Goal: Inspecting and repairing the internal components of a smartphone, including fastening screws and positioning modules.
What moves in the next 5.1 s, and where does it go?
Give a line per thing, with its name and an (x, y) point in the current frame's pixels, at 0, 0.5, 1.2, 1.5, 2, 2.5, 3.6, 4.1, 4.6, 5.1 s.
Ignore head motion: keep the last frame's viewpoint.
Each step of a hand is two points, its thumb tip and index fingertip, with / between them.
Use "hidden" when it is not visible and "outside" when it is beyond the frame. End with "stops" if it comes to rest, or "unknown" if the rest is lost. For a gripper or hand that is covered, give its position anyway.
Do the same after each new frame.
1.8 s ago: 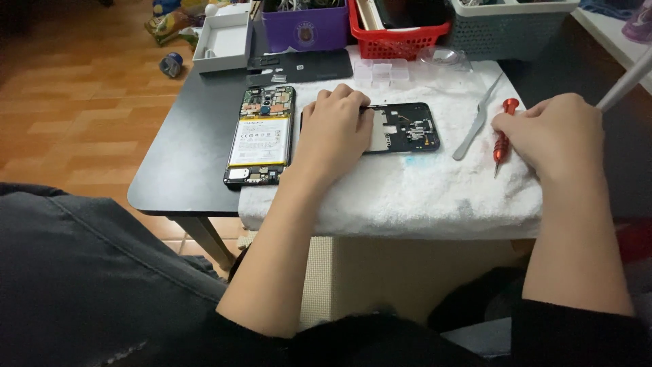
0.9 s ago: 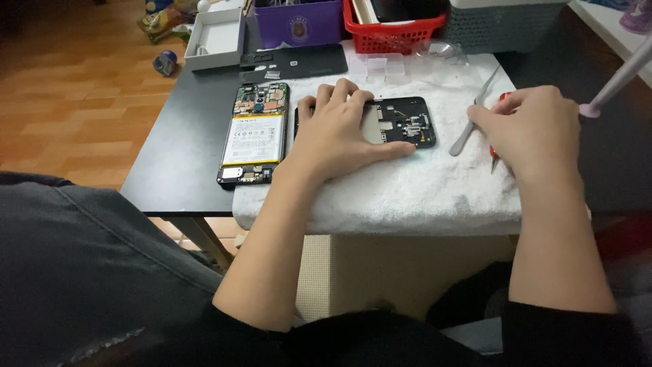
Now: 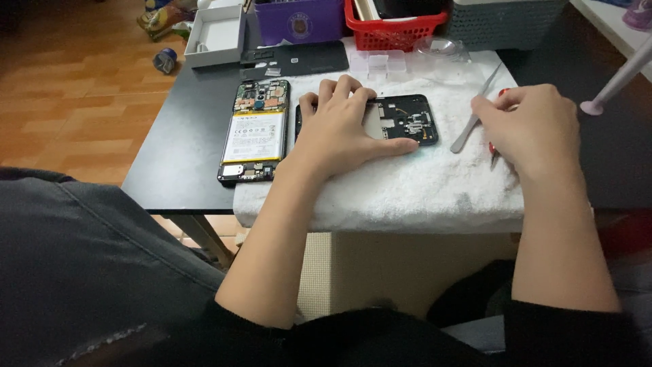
red precision screwdriver: (497, 127) (496, 127) (545, 61) (527, 49) (538, 55) (533, 57) (515, 40) (494, 60) (473, 81) (465, 87)
left hand: (416, 148)/(375, 103) (416, 148)/(375, 102) (415, 164)/(370, 112) (415, 122)/(375, 103) (379, 94)/(372, 95) (365, 76)/(366, 86) (418, 58)/(414, 83) (425, 68)/(428, 105) (427, 73)/(430, 130) (428, 77)/(428, 132)
right hand: (478, 101)/(484, 122) (481, 94)/(508, 105) (568, 44)/(545, 56) (553, 36)/(555, 37) (556, 42)/(568, 32) (548, 44)/(555, 36) (529, 28)/(538, 7) (508, 34)/(520, 8) (475, 52)/(485, 28) (467, 59)/(476, 45)

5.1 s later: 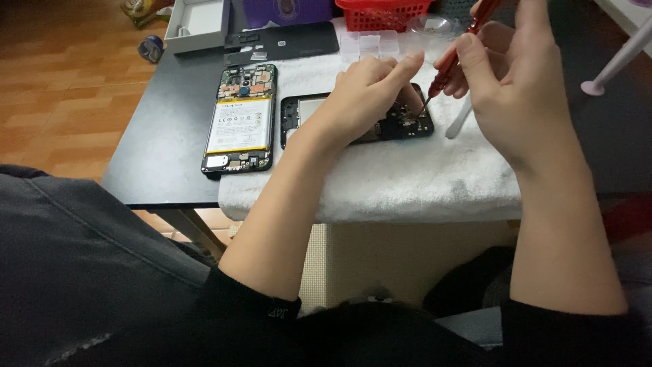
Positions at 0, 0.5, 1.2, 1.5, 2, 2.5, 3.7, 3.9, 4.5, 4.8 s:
red precision screwdriver: (458, 55) (455, 56) (452, 41) stops
left hand: (421, 56)/(422, 117) (420, 58)/(421, 119) (383, 163)/(368, 81) (388, 158)/(371, 93) (386, 151)/(374, 90) (356, 44)/(346, 39) (365, 77)/(369, 79) (364, 78)/(369, 80) (366, 77)/(368, 88) (368, 77)/(365, 91)
right hand: (463, 34)/(473, 19) (457, 39)/(468, 22) (432, 43)/outside (447, 39)/outside (440, 45)/outside (435, 43)/outside (435, 44)/outside (436, 44)/outside (437, 49)/outside (448, 33)/outside

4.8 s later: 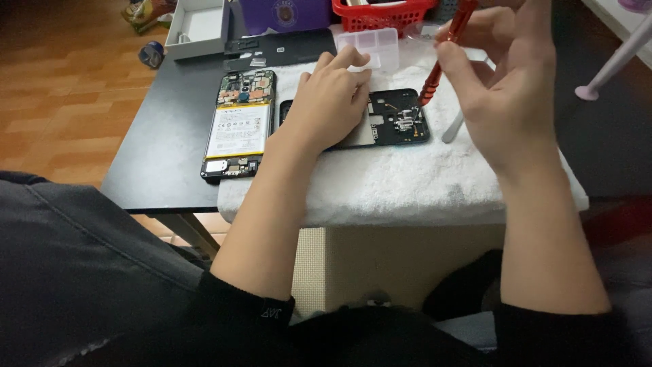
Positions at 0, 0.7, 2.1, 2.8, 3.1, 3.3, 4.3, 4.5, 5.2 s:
clear plastic compartment box: (370, 53) (363, 62) (368, 62) (381, 66) (380, 65) (380, 66) (397, 68) stops
left hand: (365, 83)/(362, 96) (340, 66)/(352, 59) (363, 63)/(347, 58) (367, 86)/(361, 61) (366, 78)/(355, 82) (364, 78)/(354, 82) (355, 75)/(373, 61) (361, 65)/(374, 64) (366, 75)/(381, 59)
right hand: (441, 41)/outside (435, 41)/outside (431, 47)/(470, 29) (439, 41)/(467, 2) (433, 42)/outside (433, 42)/(458, 5) (423, 50)/outside (429, 53)/outside (416, 52)/outside

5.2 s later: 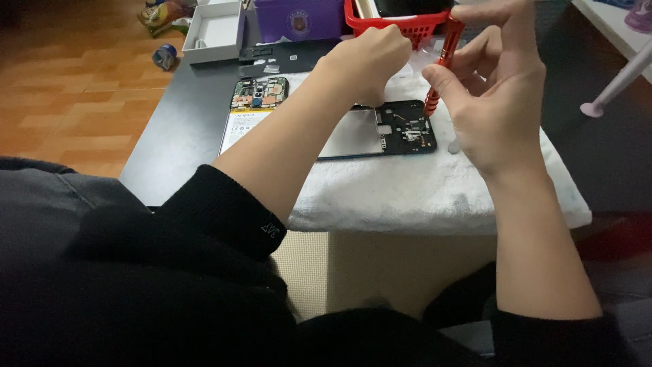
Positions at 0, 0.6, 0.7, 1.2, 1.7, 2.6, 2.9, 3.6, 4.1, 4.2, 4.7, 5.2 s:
red precision screwdriver: (441, 69) (459, 67) (461, 68) (451, 56) (408, 61) (407, 63) (405, 65) (408, 66) stops
clear plastic compartment box: (401, 76) (386, 76) (388, 77) (384, 78) stops
left hand: (374, 84)/(390, 69) (360, 70)/(333, 65) (366, 63)/(334, 68) (364, 61)/(344, 85) (363, 60)/(367, 70) stops
right hand: (425, 65)/(459, 15) (444, 60)/outside (447, 61)/outside (455, 43)/(462, 43) (426, 37)/(419, 47) (421, 44)/(416, 45) (419, 44)/(412, 51) (423, 42)/(415, 51) stops

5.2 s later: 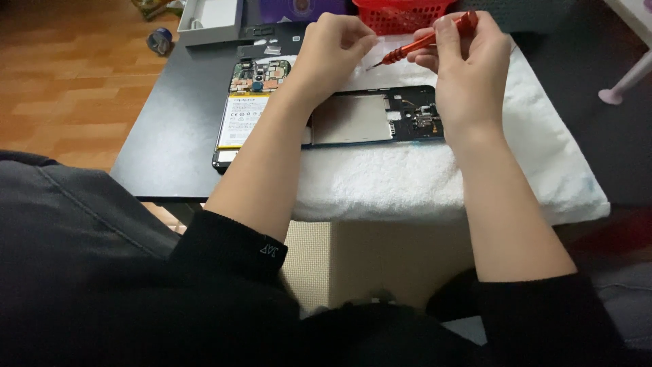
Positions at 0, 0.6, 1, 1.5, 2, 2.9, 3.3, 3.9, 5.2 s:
red precision screwdriver: (425, 42) (425, 39) (427, 38) (425, 40) (424, 42) (415, 43) (421, 41) (548, 99) hidden
metal tweezers: (471, 132) (471, 132) (471, 132) (471, 132) (471, 132) (471, 132) (471, 132) (471, 132) outside
right hand: (443, 17)/(432, 25) (442, 14)/(433, 23) (444, 13)/(435, 20) (442, 15)/(434, 20) (441, 16)/(431, 25) (431, 19)/(423, 32) (440, 18)/(432, 25) (536, 69)/(553, 93) outside

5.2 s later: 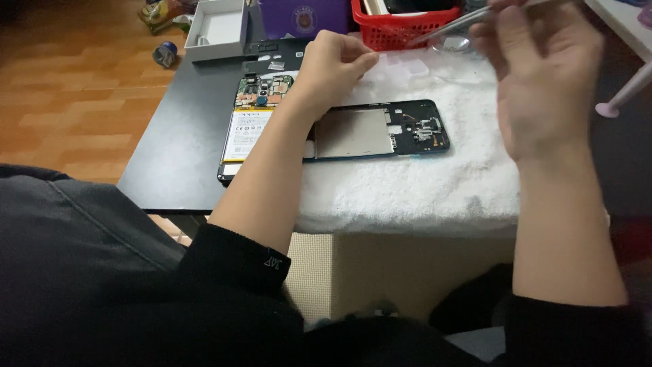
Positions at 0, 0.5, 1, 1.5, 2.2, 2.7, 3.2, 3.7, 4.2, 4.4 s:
metal tweezers: (477, 16) (459, 36) (442, 52) (441, 52) (530, 19) (548, 28) (542, 77) (540, 81) (529, 84) (519, 88)
left hand: (376, 56)/(377, 64) (375, 59)/(376, 70) (375, 58)/(376, 68) (375, 59)/(376, 69) (373, 76)/(365, 91) (385, 91)/(377, 76) (382, 81)/(376, 72) (378, 71)/(374, 88) (400, 66)/(374, 80) (412, 69)/(403, 32)
right hand: (502, 8)/(508, 3) (452, 28)/(444, 31) (413, 53)/(411, 48) (411, 53)/(408, 52) (544, 3)/(537, 5) (567, 17)/(558, 14) (531, 70)/(532, 74) (524, 79)/(526, 82) (516, 79)/(515, 88) (506, 84)/(508, 90)

